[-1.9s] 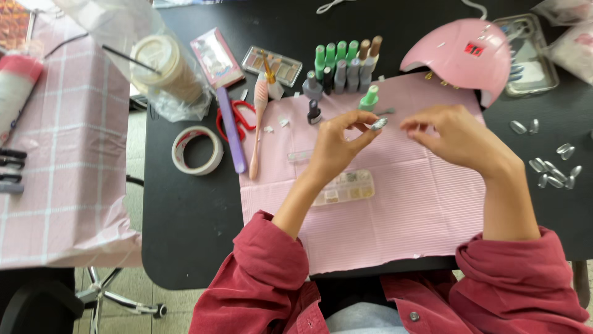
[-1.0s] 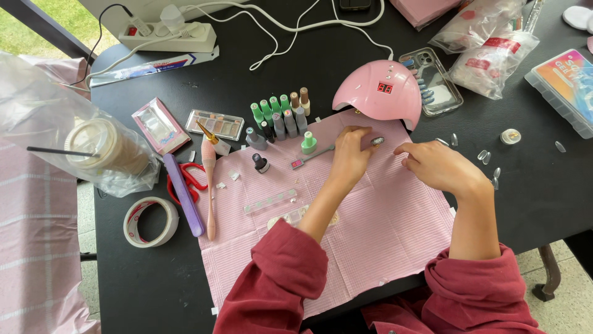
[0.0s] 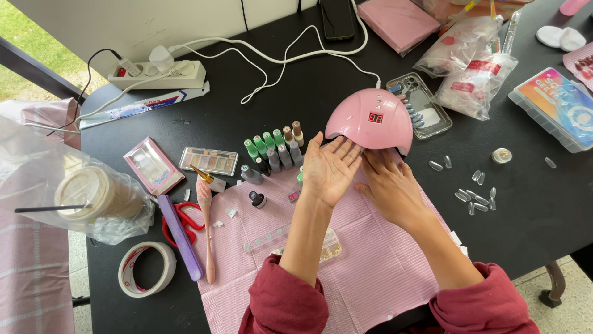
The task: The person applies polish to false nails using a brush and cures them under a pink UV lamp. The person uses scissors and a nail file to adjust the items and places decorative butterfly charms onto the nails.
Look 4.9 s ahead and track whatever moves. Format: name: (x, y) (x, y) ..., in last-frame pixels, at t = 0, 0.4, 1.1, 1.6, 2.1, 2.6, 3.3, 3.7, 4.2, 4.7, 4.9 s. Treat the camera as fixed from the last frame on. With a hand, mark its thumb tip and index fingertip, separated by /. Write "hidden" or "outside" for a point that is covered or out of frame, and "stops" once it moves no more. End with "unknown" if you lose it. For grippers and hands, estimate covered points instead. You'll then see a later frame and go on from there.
pink UV nail lamp: (372, 120) (372, 120) (370, 125) (369, 130) (368, 129) (367, 129) stops
left hand: (320, 132)/(341, 139) (321, 134)/(345, 140) (324, 141)/(344, 146) (327, 141)/(349, 147) (327, 144)/(348, 148) (325, 143)/(347, 146) (194, 207)/(242, 152) (161, 216)/(140, 196) (229, 215)/(228, 196) (255, 213)/(243, 191) (258, 206)/(250, 195)
right hand: (354, 184)/(361, 157) (357, 184)/(361, 153) (399, 110)/(411, 90) (379, 111)/(387, 93) (379, 109)/(386, 94) (379, 110)/(388, 98) (400, 99)/(400, 92) (309, 195)/(303, 193) (293, 219)/(289, 213) (292, 202)/(286, 201) (312, 176)/(301, 171)

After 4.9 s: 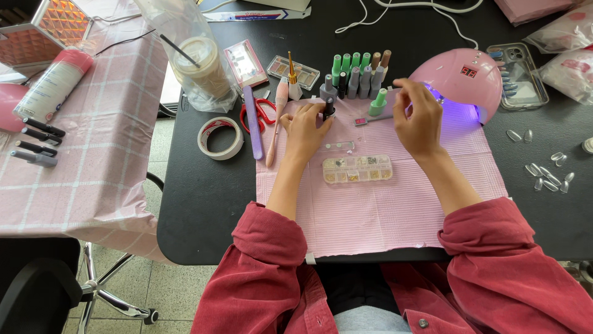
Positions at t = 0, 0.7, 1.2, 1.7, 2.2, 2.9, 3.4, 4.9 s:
green nail polish bottle: (378, 103) (378, 103) (375, 106) (373, 111) (376, 117) (380, 69) (391, 83) (388, 74)
left hand: (331, 120)/(327, 108) (333, 123)/(325, 108) (365, 120)/(365, 103) (364, 119)/(362, 106) (377, 125)/(372, 109) (368, 79)/(368, 61) (333, 66)/(343, 63) (317, 72)/(329, 76)
right hand: (399, 94)/(393, 82) (374, 113)/(380, 81) (366, 126)/(380, 85) (378, 100)/(377, 96) (384, 92)/(375, 96) (378, 86)/(381, 71) (390, 96)/(401, 93) (392, 95)/(401, 100)

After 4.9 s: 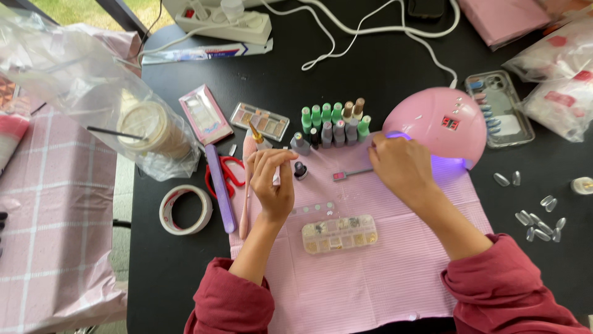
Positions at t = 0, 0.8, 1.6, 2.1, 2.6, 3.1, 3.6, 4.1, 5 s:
clear compartment box of nail charms: (339, 234) (339, 234) (346, 234) (334, 213) (328, 215) (328, 213) (328, 214) (332, 210) (337, 228)
left hand: (284, 155)/(297, 158) (262, 166)/(280, 164) (345, 262)/(334, 233) (323, 222)/(319, 220) (320, 216)/(317, 216) (321, 214)/(317, 215) (323, 215)/(319, 215) (325, 225)/(320, 219) (267, 153)/(252, 140)
right hand: (370, 149)/(381, 151) (344, 193)/(344, 186) (360, 176)/(365, 179) (364, 198)/(366, 201) (338, 224)/(336, 222) (335, 221)/(336, 224) (334, 218)/(332, 220) (347, 213)/(340, 213) (355, 243)/(339, 222)

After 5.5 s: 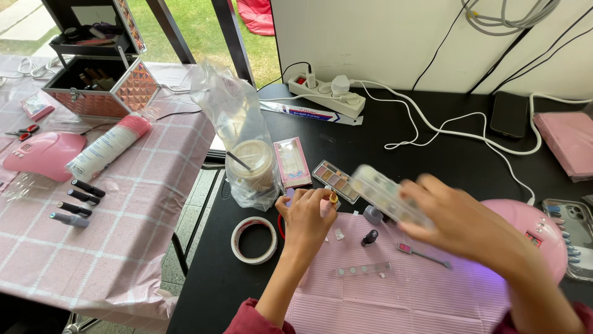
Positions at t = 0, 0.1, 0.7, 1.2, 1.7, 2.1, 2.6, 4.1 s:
clear compartment box of nail charms: (390, 199) (357, 181) (334, 176) (341, 180) stops
bottle with pointed gold cap: (331, 200) (327, 200) (312, 194) (345, 206) (350, 212) (354, 213) stops
black nail polish bottle: (370, 238) (370, 238) (370, 238) (370, 238) (370, 238) (370, 238) (377, 243) (434, 232)
clear nail holder strip: (364, 269) (364, 269) (364, 269) (364, 269) (364, 269) (364, 269) (368, 267) (377, 270)
left hand: (331, 206)/(333, 201) (330, 208)/(326, 199) (317, 200)/(311, 193) (360, 210)/(358, 205) (356, 212)/(355, 213) (355, 220)/(352, 201) (364, 258)/(359, 242) (364, 273)/(368, 262)
right hand: (401, 226)/(404, 204) (369, 207)/(366, 181) (332, 208)/(322, 178) (344, 229)/(357, 225) (394, 225)/(391, 203) (403, 243)/(397, 223) (384, 248)/(378, 236) (441, 239)/(445, 230)

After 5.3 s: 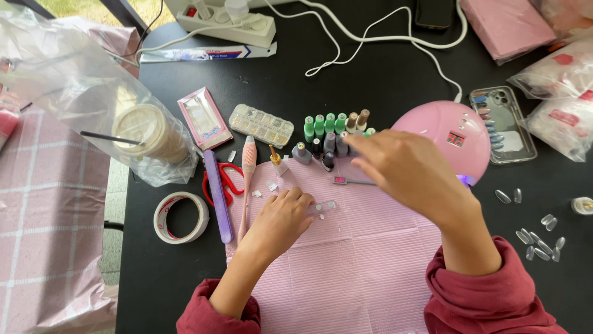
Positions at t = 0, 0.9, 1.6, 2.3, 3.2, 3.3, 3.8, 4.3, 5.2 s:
clear nail holder strip: (318, 208) (312, 220) (309, 230) (307, 229) (307, 229) (307, 229) (307, 229) (307, 229) (309, 223)
small white adhesive scrap: (272, 186) (272, 186) (272, 186) (272, 186) (272, 186) (272, 186) (280, 191) (287, 195) hidden
tiny adhesive tab: (322, 216) (322, 216) (327, 219) (332, 223) (325, 226) (326, 226) (331, 227) (336, 228) (334, 232)
left hand: (309, 222)/(309, 205) (282, 199)/(291, 194) (275, 211)/(291, 219) (278, 219)/(294, 230) (258, 203)/(266, 190) (257, 200)/(259, 190) (278, 193)/(279, 193) (284, 198)/(285, 191) (298, 211)/(298, 203)
right hand: (355, 165)/(351, 146) (363, 189)/(360, 187) (336, 233)/(330, 230) (339, 230)/(336, 228) (335, 235)/(335, 233) (337, 232)/(337, 231) (338, 233)/(333, 230) (339, 233)/(337, 231) (337, 236)/(338, 233)

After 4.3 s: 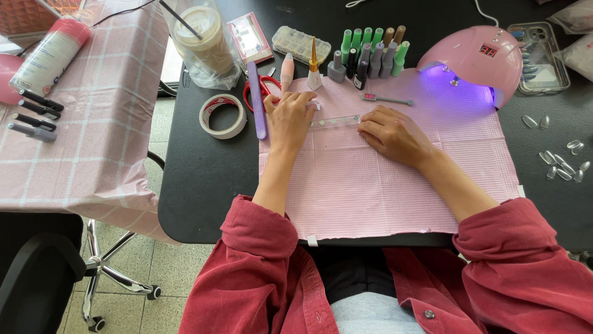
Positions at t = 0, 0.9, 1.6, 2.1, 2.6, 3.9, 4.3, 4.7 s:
purple nail file: (257, 100) (257, 100) (257, 100) (257, 100) (257, 100) (257, 100) (239, 83) (238, 64)
small white adhesive scrap: hidden hidden hidden (330, 99) (342, 98) hidden hidden hidden
tiny adhesive tab: (359, 130) (357, 133) (359, 130) (340, 107) (343, 99) hidden hidden hidden
left hand: (313, 106)/(315, 98) (325, 114)/(326, 109) (324, 118)/(325, 113) (330, 98)/(331, 91) (344, 99)/(346, 94) (249, 81)/(248, 74) (242, 82)/(239, 73) (266, 81)/(264, 74)
right hand: (362, 133)/(360, 131) (360, 134)/(361, 133) (362, 132)/(362, 130) (344, 111)/(342, 108) (344, 105)/(347, 95) (279, 113)/(281, 110) (274, 114)/(277, 108) (285, 118)/(285, 116)

